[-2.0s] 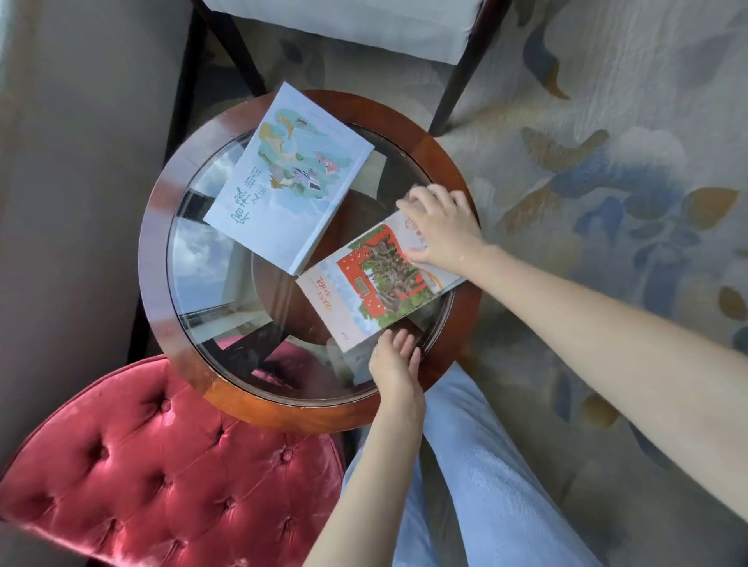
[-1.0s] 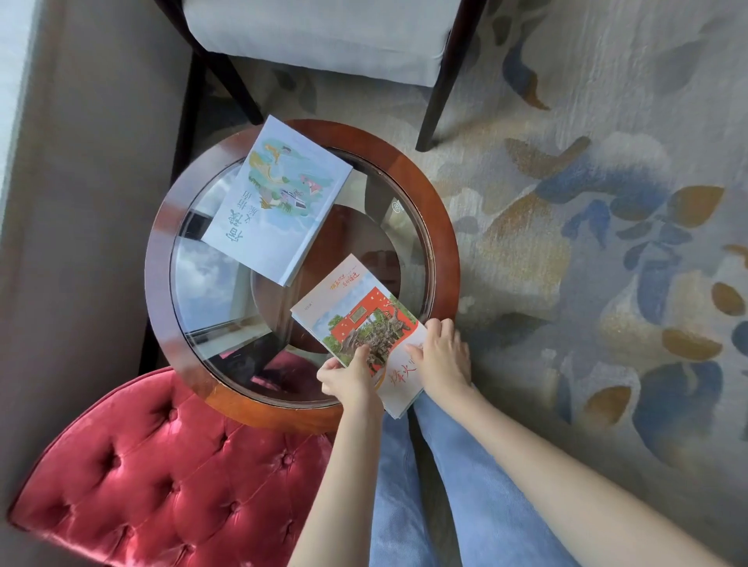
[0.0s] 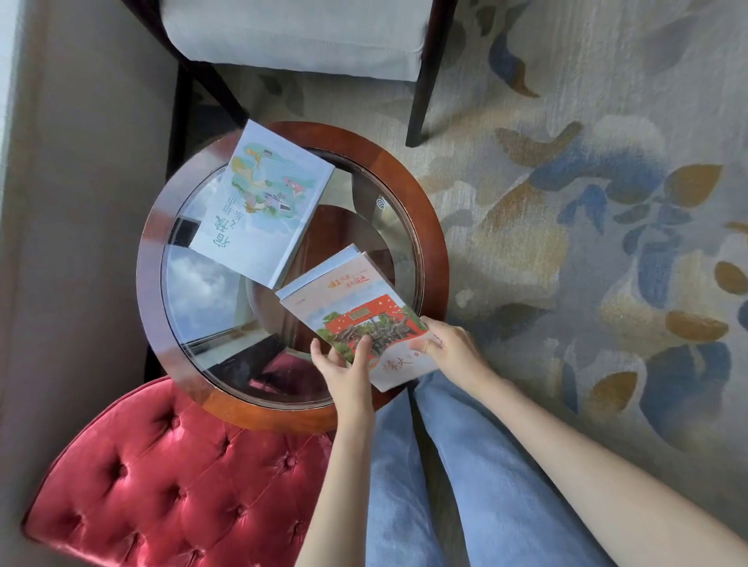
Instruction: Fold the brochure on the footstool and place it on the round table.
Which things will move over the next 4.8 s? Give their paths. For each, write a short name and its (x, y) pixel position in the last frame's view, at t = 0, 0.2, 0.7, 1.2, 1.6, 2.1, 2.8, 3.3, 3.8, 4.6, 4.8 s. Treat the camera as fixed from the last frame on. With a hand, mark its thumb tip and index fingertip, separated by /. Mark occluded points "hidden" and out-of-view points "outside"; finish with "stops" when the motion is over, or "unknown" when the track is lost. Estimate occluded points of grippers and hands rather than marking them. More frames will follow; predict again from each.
red and peach brochure stack: (362, 321) (338, 298) (352, 300) (320, 264) (277, 301) (239, 318) (232, 329) (267, 272) (259, 271) (302, 307) (295, 301)
pale blue illustrated booklet stack: (263, 203) (263, 203) (263, 203) (263, 203) (263, 203) (253, 201) (254, 255) (251, 250) (256, 262) (303, 298) (293, 288)
left hand: (364, 338)/(328, 333) (338, 315)/(321, 301) (331, 302)/(301, 282) (309, 290)/(306, 283) (267, 321)/(260, 316) (232, 337)/(218, 327) (228, 350)/(223, 343) (260, 292)/(254, 284) (251, 290)/(242, 312) (297, 326)/(284, 322) (285, 324)/(268, 308)
right hand: (411, 342)/(408, 326) (399, 305)/(403, 290) (382, 292)/(377, 251) (372, 252)/(371, 239) (330, 204)/(331, 190) (303, 179)/(313, 151) (326, 305)/(332, 277) (282, 208)/(295, 209) (286, 232)/(296, 217) (344, 285)/(349, 274) (341, 291)/(349, 275)

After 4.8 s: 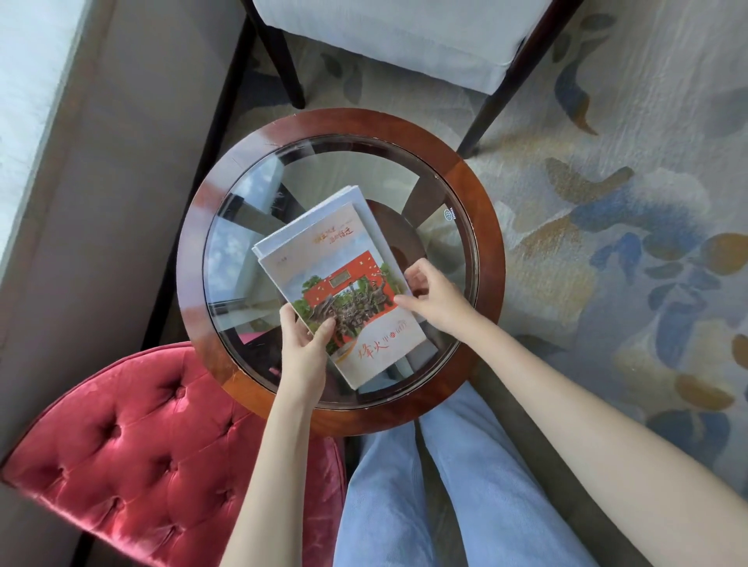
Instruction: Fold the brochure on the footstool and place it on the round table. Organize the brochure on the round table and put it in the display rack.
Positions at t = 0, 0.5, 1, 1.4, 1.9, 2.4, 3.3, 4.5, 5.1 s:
red and peach brochure stack: (345, 298) (361, 254) (340, 291) (341, 292) (331, 219) outside hidden hidden hidden
pale blue illustrated booklet stack: (348, 285) (352, 221) (334, 268) (335, 266) (323, 211) outside hidden hidden outside
left hand: (332, 320)/(318, 300) (323, 279)/(299, 247) (314, 298)/(316, 279) (306, 300)/(315, 282) (298, 253)/(292, 231) outside unknown
right hand: (392, 297)/(403, 282) (391, 251)/(393, 232) (389, 282)/(379, 262) (394, 281)/(385, 259) (384, 240)/(381, 230) (496, 11)/(469, 28) unknown

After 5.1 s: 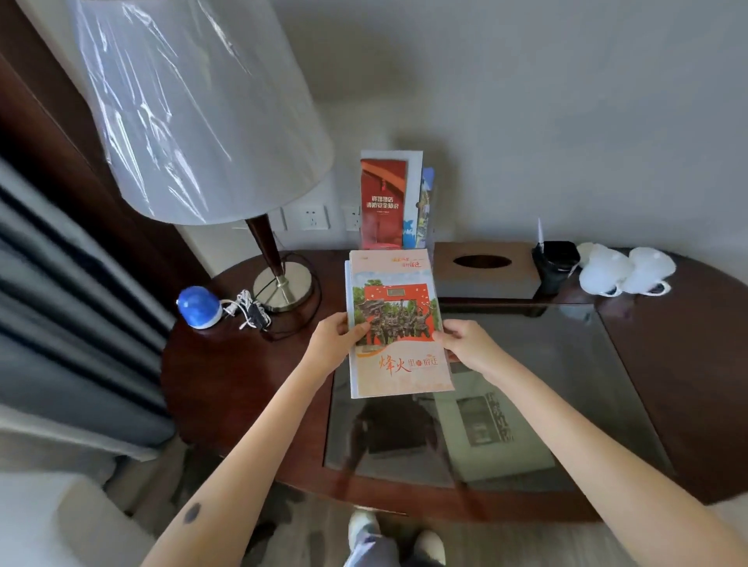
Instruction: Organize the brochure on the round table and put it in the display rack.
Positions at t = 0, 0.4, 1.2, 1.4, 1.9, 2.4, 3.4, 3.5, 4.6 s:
red and peach brochure stack: (397, 321) (393, 323) (386, 336) (385, 340) (386, 338) (388, 338) (480, 361) stops
pale blue illustrated booklet stack: (392, 326) (391, 332) (385, 346) (385, 350) (387, 353) stops
left hand: (366, 324)/(365, 322) (370, 326)/(368, 327) (364, 340)/(363, 341) (365, 345)/(361, 347) (365, 333)/(354, 330) (377, 347)/(359, 334) (466, 360)/(452, 348) (466, 363)/(454, 352) (361, 344)/(358, 351)
right hand: (432, 331)/(426, 335) (420, 333)/(417, 337) (409, 345)/(409, 350) (408, 348)/(409, 355) (404, 335)/(407, 327) (409, 342)/(418, 330) (503, 359)/(519, 357) (503, 366)/(518, 364) (411, 341)/(427, 329)

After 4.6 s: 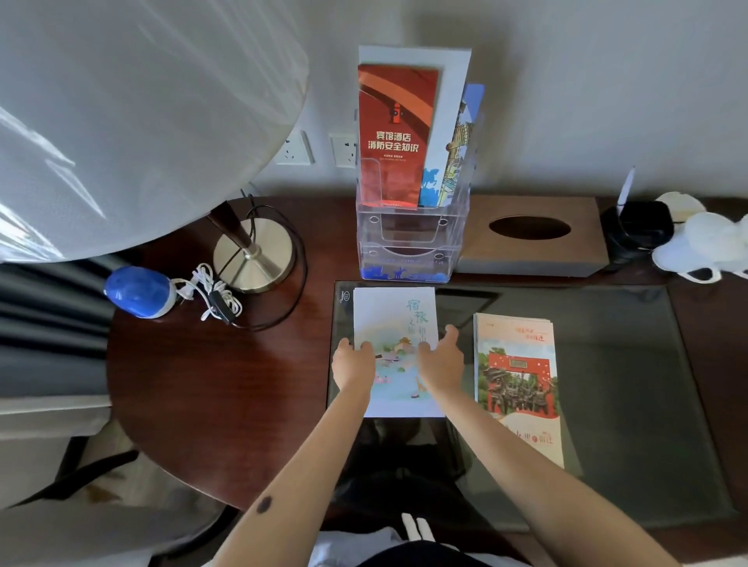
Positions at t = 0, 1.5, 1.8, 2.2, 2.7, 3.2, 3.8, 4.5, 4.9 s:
red and peach brochure stack: (518, 388) (518, 388) (518, 388) (518, 388) (518, 388) (518, 388) (517, 389) (502, 410) (471, 392)
pale blue illustrated booklet stack: (397, 351) (435, 101) (414, 141) (408, 177) (406, 185) (406, 182) (409, 171) stops
left hand: (362, 350)/(357, 352) (381, 105)/(382, 80) (368, 144)/(366, 127) (364, 180)/(365, 165) (354, 187)/(358, 176) (383, 204)/(356, 163) (478, 407)/(457, 374) (464, 392)/(461, 392) (448, 376)/(451, 376)
right hand: (426, 346)/(447, 324) (479, 106)/(500, 100) (454, 141)/(474, 135) (445, 174)/(456, 171) (445, 185)/(454, 187) (491, 180)/(488, 167) (543, 403)/(567, 390) (528, 414)/(526, 428) (488, 406)/(485, 416)

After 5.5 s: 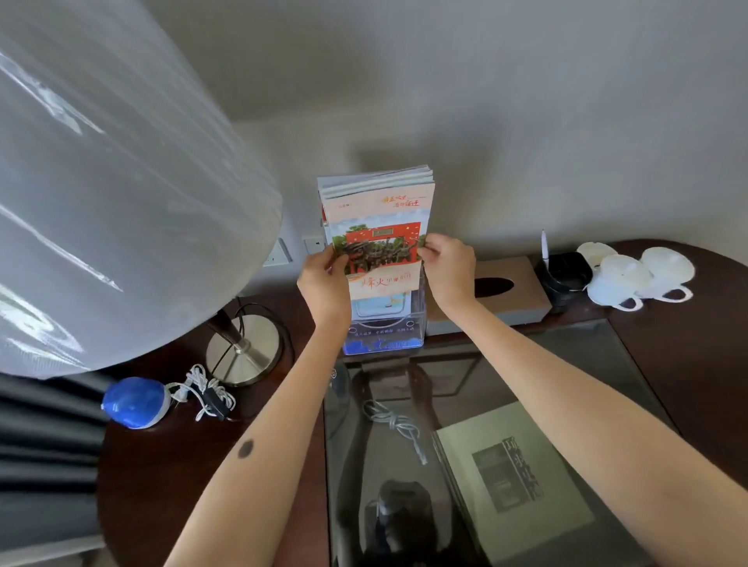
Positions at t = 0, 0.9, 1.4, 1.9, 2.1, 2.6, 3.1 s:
red and peach brochure stack: (380, 240) (375, 296) stops
left hand: (339, 258)/(339, 249) (342, 303)/(345, 304) (338, 300)/(338, 307) (322, 258)/(319, 249) (336, 241)/(327, 232) (334, 250)/(328, 234) (328, 224)/(326, 216)
right hand: (424, 248)/(415, 253) (409, 302)/(407, 308) (409, 301)/(411, 312) (421, 256)/(419, 243) (405, 250)/(402, 232) (409, 250)/(402, 241) (407, 228)/(405, 217)

